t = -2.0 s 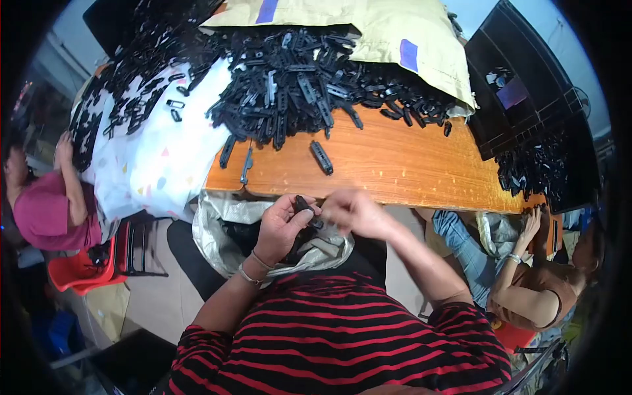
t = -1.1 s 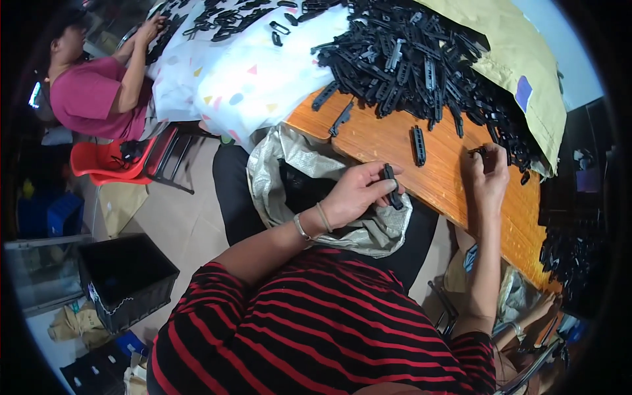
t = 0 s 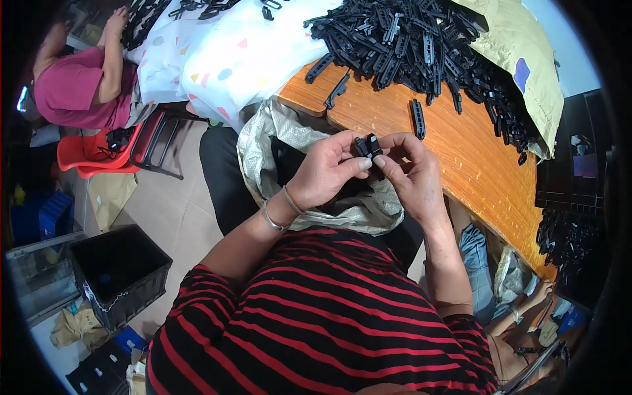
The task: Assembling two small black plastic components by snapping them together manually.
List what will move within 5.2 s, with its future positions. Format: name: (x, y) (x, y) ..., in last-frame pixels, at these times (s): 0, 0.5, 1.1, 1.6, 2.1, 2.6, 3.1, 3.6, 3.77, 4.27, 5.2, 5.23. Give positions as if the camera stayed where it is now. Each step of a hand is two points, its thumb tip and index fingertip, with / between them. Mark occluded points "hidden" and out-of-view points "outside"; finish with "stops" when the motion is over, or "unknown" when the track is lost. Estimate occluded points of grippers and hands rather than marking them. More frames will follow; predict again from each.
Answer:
long slotted black plastic piece: (361, 149) (357, 144) (351, 149) (350, 147) (346, 157) (326, 164) hidden hidden hidden hidden hidden hidden
short black plastic clip piece: (374, 146) (372, 152) (365, 156) (356, 150) (354, 160) (335, 170) hidden hidden hidden hidden hidden hidden
long slotted black plastic piece: (418, 118) (418, 118) (418, 118) (418, 118) (418, 118) (418, 118) (434, 141) (417, 154) (416, 155) (413, 164) (412, 160) (409, 158)
short black plastic clip piece: hidden hidden hidden hidden hidden hidden hidden hidden hidden (487, 119) (472, 134) (467, 134)
left hand: (367, 160)/(374, 141) (362, 153)/(368, 135) (356, 157)/(360, 141) (365, 162)/(360, 134) (353, 168)/(357, 150) (336, 171)/(336, 163) (381, 176)/(384, 168) (403, 154)/(406, 158) (405, 156)/(409, 158) (406, 165)/(412, 158) (403, 161)/(409, 147) (404, 159)/(410, 145)
right hand: (377, 157)/(382, 145) (377, 160)/(383, 146) (365, 165)/(372, 152) (367, 165)/(372, 153) (346, 169)/(367, 160) (331, 182)/(347, 168) (431, 152)/(431, 146) (416, 171)/(422, 159) (422, 168)/(425, 156) (485, 124)/(489, 117) (469, 126)/(470, 119) (466, 126)/(466, 121)

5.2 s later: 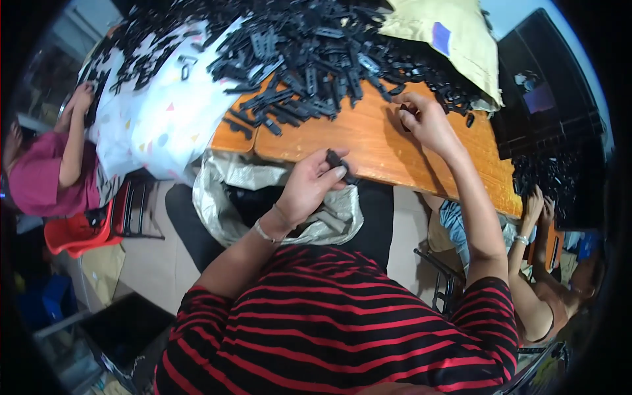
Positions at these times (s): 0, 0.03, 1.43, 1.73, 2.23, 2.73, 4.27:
long slotted black plastic piece: (341, 167) (337, 166) (313, 155) (308, 155) (311, 165) (294, 170) hidden
short black plastic clip piece: (405, 117) (398, 118) (338, 150) (327, 154) (324, 164) (301, 172) hidden
heap of short black plastic clip pieces: (433, 75) (433, 75) (433, 75) (433, 75) (433, 75) (433, 75) (407, 103)
left hand: (339, 169)/(343, 153) (338, 168)/(343, 151) (322, 160)/(322, 137) (320, 163)/(320, 138) (328, 172)/(320, 147) (308, 171)/(307, 167) (419, 65)/(414, 55)
right hand: (398, 110)/(398, 103) (393, 112)/(393, 107) (342, 158)/(343, 145) (331, 163)/(333, 151) (326, 171)/(334, 146) (300, 189)/(311, 169) (425, 67)/(430, 57)

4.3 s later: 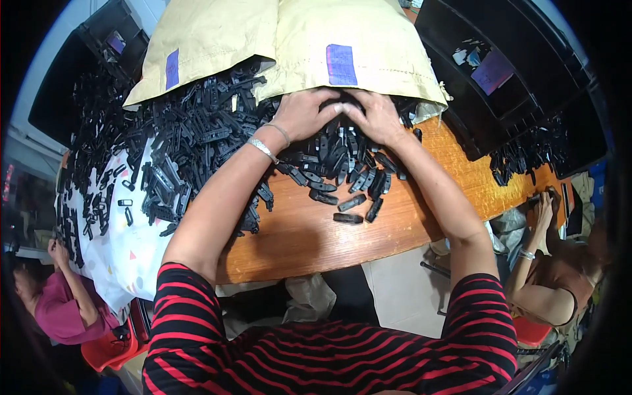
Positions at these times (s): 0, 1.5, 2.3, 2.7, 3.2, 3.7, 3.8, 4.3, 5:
left hand: (338, 103)/(332, 90) (347, 76)/(341, 56) (344, 198)/(346, 164) (358, 224)/(364, 180) (336, 219)/(346, 189) (326, 255)/(330, 226) (329, 258)/(330, 230) (319, 277)/(326, 249) (320, 276)/(324, 249)
right hand: (347, 100)/(351, 82) (358, 56)/(358, 49) (355, 174)/(357, 140) (374, 202)/(380, 165) (411, 222)/(409, 208) (348, 243)/(350, 238) (341, 235)/(343, 230) (324, 229)/(326, 225) (330, 243)/(330, 239)

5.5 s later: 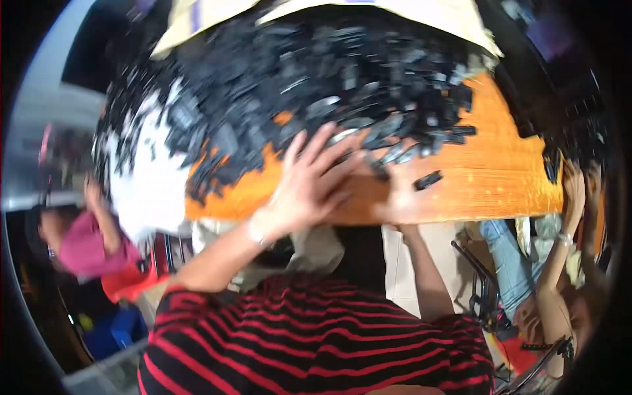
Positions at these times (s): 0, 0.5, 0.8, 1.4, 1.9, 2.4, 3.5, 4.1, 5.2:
short black plastic clip piece: hidden (383, 226) (388, 235) (289, 223) (205, 189) (229, 195) (231, 234) hidden hidden
long slotted black plastic piece: hidden hidden hidden (199, 197) (195, 208) (201, 218) (219, 240) hidden hidden
long slotted black plastic piece: hidden hidden hidden hidden hidden (202, 183) (202, 183) (207, 184) (208, 202)
short black plastic clip piece: hidden hidden hidden hidden hidden hidden hidden (306, 143) (225, 195)
left hand: (345, 191)/(357, 155) (226, 183)/(222, 172) (206, 192)/(205, 181) (205, 193)/(195, 187) (202, 203)/(204, 191) (210, 216)/(209, 204) (232, 241)/(224, 233) (204, 188)/(205, 176) (209, 203)/(201, 184)
right hand: (394, 208)/(394, 204) (383, 230)/(390, 226) (387, 239)/(397, 232) (296, 230)/(295, 221) (204, 199)/(195, 189) (228, 206)/(229, 194) (238, 242)/(235, 225) (319, 144)/(307, 137) (229, 202)/(226, 185)

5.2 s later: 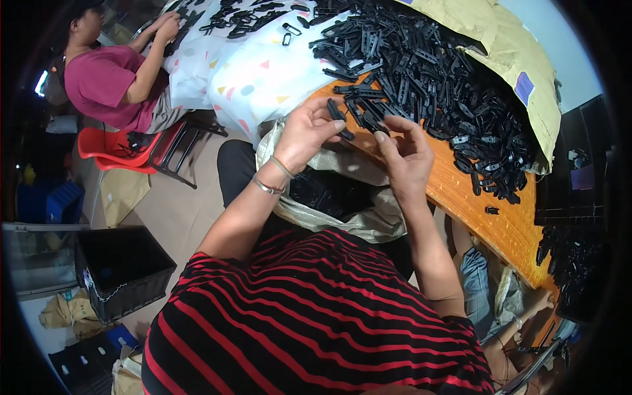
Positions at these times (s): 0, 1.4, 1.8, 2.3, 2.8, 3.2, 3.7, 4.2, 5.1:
long slotted black plastic piece: (340, 119) (325, 177) hidden hidden hidden hidden hidden hidden hidden
short black plastic clip piece: (378, 126) (334, 179) hidden hidden hidden hidden hidden hidden hidden
long slotted black plastic piece: (354, 114) (354, 114) (357, 116) (352, 116) (373, 143) (370, 130) (369, 128) (344, 148) hidden
short black plastic clip piece: hidden hidden (444, 131) (419, 138) (382, 129) (387, 129) (377, 134) (349, 152) hidden
left hand: (340, 121)/(338, 101) (324, 181)/(323, 167) (344, 115)/(351, 107) (349, 129)/(347, 115) (373, 139)/(374, 121) (372, 135)/(375, 119) (378, 144)/(379, 118) (357, 157)/(356, 149) (356, 122)/(356, 115)
right hand: (378, 135)/(386, 121) (343, 187)/(351, 175) (440, 141)/(443, 134) (412, 150)/(423, 143) (378, 134)/(385, 129) (388, 136)/(390, 127) (376, 144)/(385, 131) (348, 174)/(364, 158) (441, 134)/(444, 118)

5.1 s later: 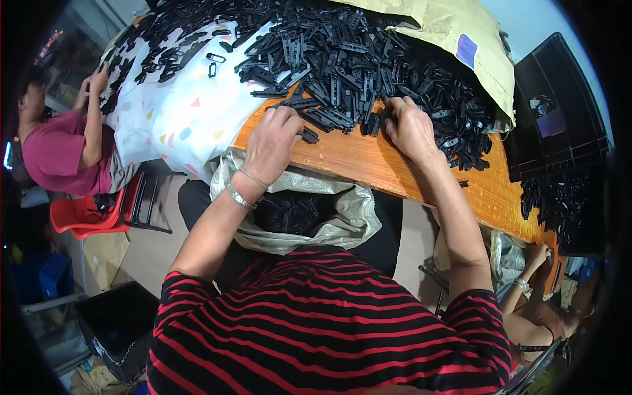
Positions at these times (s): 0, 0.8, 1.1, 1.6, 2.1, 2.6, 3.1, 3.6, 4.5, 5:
long slotted black plastic piece: (304, 132) (311, 137) (310, 137) (309, 150) (296, 160) (295, 177) hidden hidden hidden hidden
short black plastic clip piece: (389, 115) (327, 141) (324, 142) (321, 150) (312, 162) (305, 180) hidden hidden hidden hidden
long slotted black plastic piece: hidden hidden hidden (313, 122) (313, 122) (313, 122) (317, 123) (307, 129) (310, 141) (313, 146)
short black plastic clip piece: hidden hidden hidden (373, 127) (373, 127) (373, 127) (377, 126) (376, 129) (325, 144) (321, 150)
left hand: (299, 135)/(296, 128) (317, 144)/(319, 128) (320, 148)/(322, 126) (322, 161)/(322, 144) (309, 168)/(312, 151) (304, 183)/(306, 169) (310, 127)/(312, 119) (312, 135)/(302, 127) (317, 143)/(319, 128) (324, 157)/(323, 130)
right hand: (391, 121)/(390, 104) (329, 145)/(334, 133) (328, 147)/(332, 136) (320, 159)/(329, 138) (308, 173)/(317, 150) (309, 197)/(315, 176) (386, 127)/(381, 119) (380, 134)/(381, 125) (328, 149)/(330, 139) (324, 155)/(336, 137)

